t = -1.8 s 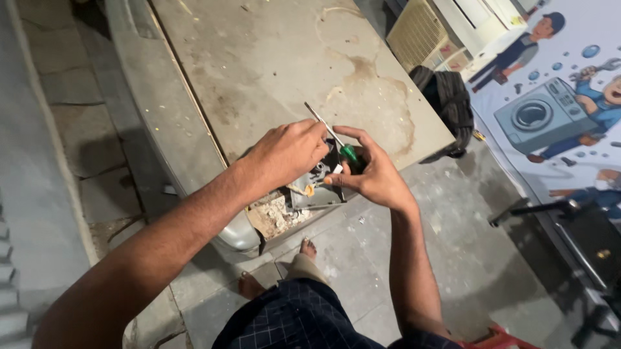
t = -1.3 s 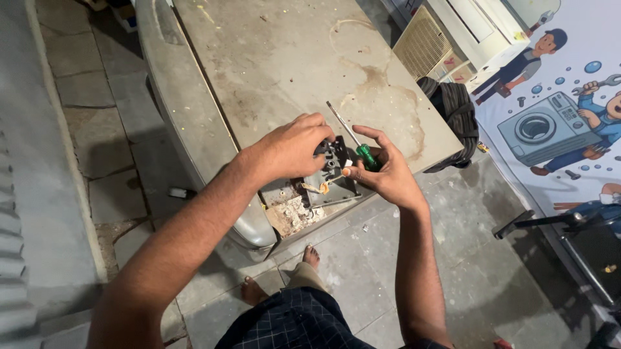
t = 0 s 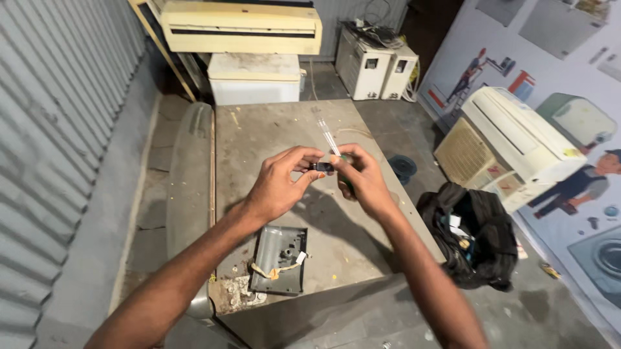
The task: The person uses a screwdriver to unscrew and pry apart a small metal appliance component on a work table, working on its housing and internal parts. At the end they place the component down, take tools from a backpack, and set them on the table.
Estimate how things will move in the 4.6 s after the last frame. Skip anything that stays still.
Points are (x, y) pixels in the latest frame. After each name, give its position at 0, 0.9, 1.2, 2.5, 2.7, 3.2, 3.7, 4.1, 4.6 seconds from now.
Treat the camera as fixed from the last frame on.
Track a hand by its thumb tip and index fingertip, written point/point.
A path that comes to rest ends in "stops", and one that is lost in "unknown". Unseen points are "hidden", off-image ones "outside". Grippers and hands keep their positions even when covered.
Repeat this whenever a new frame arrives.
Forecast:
green-handled screwdriver: (340, 157) (309, 176) (310, 172) (315, 173) (316, 173) (325, 161) stops
small black switch with white and blue label: (323, 167) (299, 187) (300, 182) (305, 187) (309, 186) (308, 178) stops
left hand: (318, 175)/(318, 154) (301, 193)/(302, 185) (301, 187)/(304, 178) (310, 192)/(307, 183) (314, 194)/(311, 182) (313, 188)/(303, 181) (312, 190)/(313, 165) (315, 191)/(314, 180) (314, 188)/(314, 175)
right hand: (338, 157)/(336, 155) (307, 180)/(303, 165) (310, 174)/(306, 164) (312, 178)/(313, 162) (317, 172)/(309, 166) (320, 172)/(322, 158) (324, 169)/(322, 161) (322, 170)/(319, 164) (322, 170)/(318, 165)

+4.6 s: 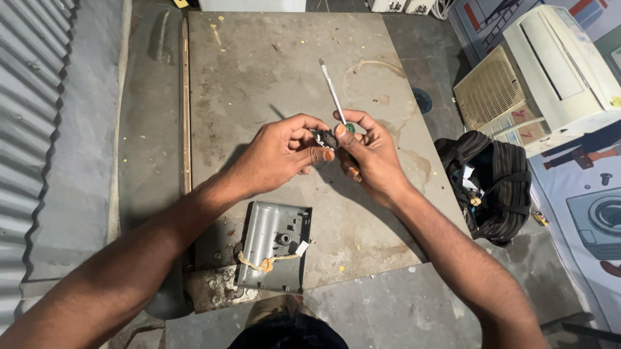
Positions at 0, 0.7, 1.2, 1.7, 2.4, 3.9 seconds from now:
left hand: (328, 154)/(328, 135) (328, 160)/(327, 134) (321, 161)/(312, 133) (318, 155)/(316, 133) (321, 156)/(320, 133) (318, 156)/(327, 126)

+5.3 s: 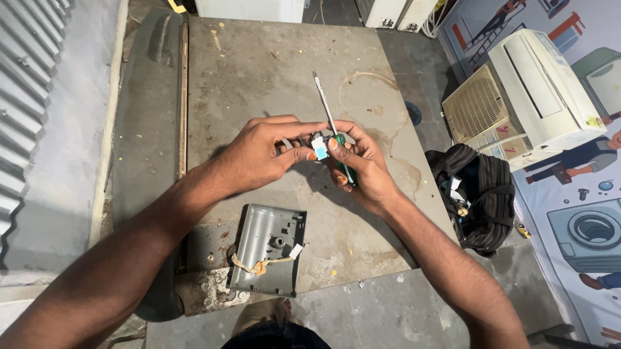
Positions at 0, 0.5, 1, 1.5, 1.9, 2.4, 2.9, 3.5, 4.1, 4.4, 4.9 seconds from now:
green-handled screwdriver: (334, 130) (325, 131) (332, 124) (331, 125) (328, 126) (325, 127) (324, 127) stops
small black switch with white and blue label: (319, 147) (306, 158) (292, 221) (296, 235) (295, 236) (294, 237) (285, 231) (290, 232) (289, 241) (292, 242) (296, 240)
grey plastic housing cover: (269, 250) (269, 250) (269, 253) (270, 261) (268, 264) (267, 266) (266, 263) (268, 267) (268, 267) (267, 268) (268, 263)
left hand: (310, 155)/(329, 122) (300, 178)/(312, 147) (278, 244)/(302, 209) (283, 254)/(311, 226) (291, 260)/(279, 224) (285, 255)/(283, 228) (280, 247)/(276, 225) (289, 246)/(277, 227) (277, 250)/(299, 237) (282, 256)/(298, 232) (287, 251)/(302, 229)
right hand: (333, 142)/(327, 128) (323, 151)/(321, 131) (331, 141)/(330, 120) (331, 142)/(328, 121) (329, 143)/(324, 123) (327, 144)/(321, 125) (326, 146)/(320, 125) stops

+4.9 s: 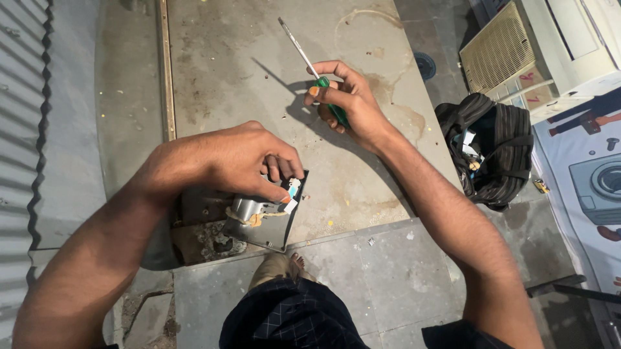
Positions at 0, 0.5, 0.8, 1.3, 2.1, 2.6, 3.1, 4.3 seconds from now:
left hand: (284, 198)/(300, 177) (283, 200)/(291, 184) (284, 197)/(274, 188) (283, 200)/(293, 179) (283, 206)/(307, 173) (284, 201)/(308, 181) (283, 204)/(309, 181) (283, 197)/(299, 180)

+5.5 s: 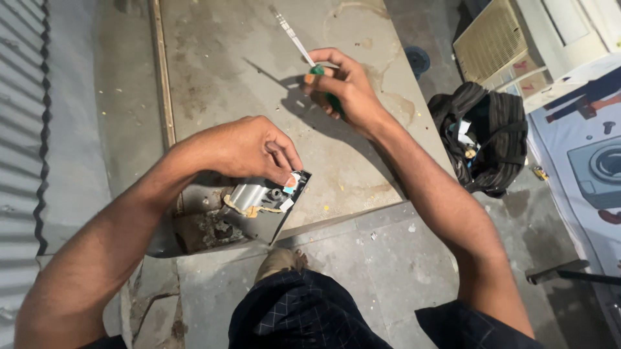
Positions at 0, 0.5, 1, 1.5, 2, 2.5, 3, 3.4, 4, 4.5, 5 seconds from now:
green-handled screwdriver: (311, 64) (340, 126) (315, 143) stops
small black switch with white and blue label: (291, 183) (297, 184) (297, 183) (272, 133) (260, 124) (259, 128) (265, 130) (255, 132) (257, 134) hidden hidden
grey plastic housing cover: (265, 202) (268, 198) (268, 196) (254, 167) (243, 165) (237, 159) (239, 161) (231, 161) (235, 163) stops
taped wire with white connector: (258, 209) (258, 209) (258, 207) (255, 182) (253, 177) (246, 181) (253, 151) (246, 153) (256, 148) (249, 189) (246, 187)
left hand: (289, 184)/(298, 174) (294, 187)/(307, 170) (293, 187)/(305, 164) (267, 143)/(263, 121) (256, 127)/(269, 116) (254, 135)/(287, 109) (258, 134)/(286, 117) (248, 140)/(277, 116) (250, 137)/(272, 126) (252, 128)/(275, 119) (253, 128)/(277, 116)
right hand: (313, 80)/(307, 59) (341, 147)/(346, 117) (287, 212)/(306, 181) (276, 162)/(277, 146) (254, 146)/(265, 136) (252, 146)/(262, 141) (244, 152)/(253, 150) (238, 154)/(246, 153) (245, 152)/(257, 152) (253, 154)/(261, 138) (253, 153)/(262, 140)

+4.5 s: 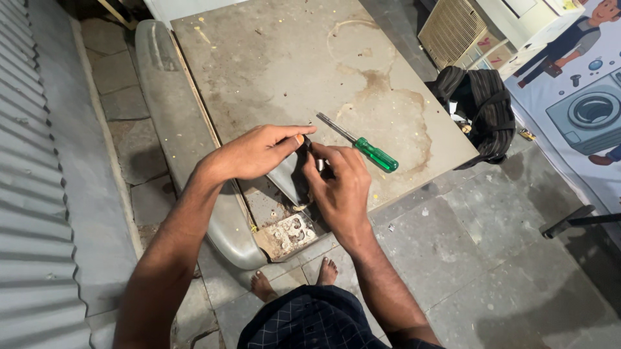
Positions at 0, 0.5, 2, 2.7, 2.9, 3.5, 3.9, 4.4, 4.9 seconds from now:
grey plastic housing cover: (292, 174) (294, 174) (291, 179) (289, 180) (288, 181) (288, 179) (291, 180) (294, 181) (298, 187)
taped wire with white connector: (310, 192) (310, 190) (310, 189) (303, 165) (302, 162) (308, 179) (312, 193) stops
left hand: (299, 140)/(314, 129) (297, 140)/(312, 127) (295, 144)/(303, 142) (291, 145)/(298, 142) (288, 147)/(294, 143) (292, 149)/(301, 141) (293, 158)/(302, 146) (292, 153)/(300, 147) (298, 159)/(306, 146)
right hand: (309, 161)/(315, 145) (309, 160)/(317, 146) (304, 164)/(325, 159) (298, 165)/(307, 154) (295, 165)/(307, 156) (295, 164)/(304, 153) (296, 160)/(310, 152) (305, 166)/(306, 153) (309, 161)/(310, 155)

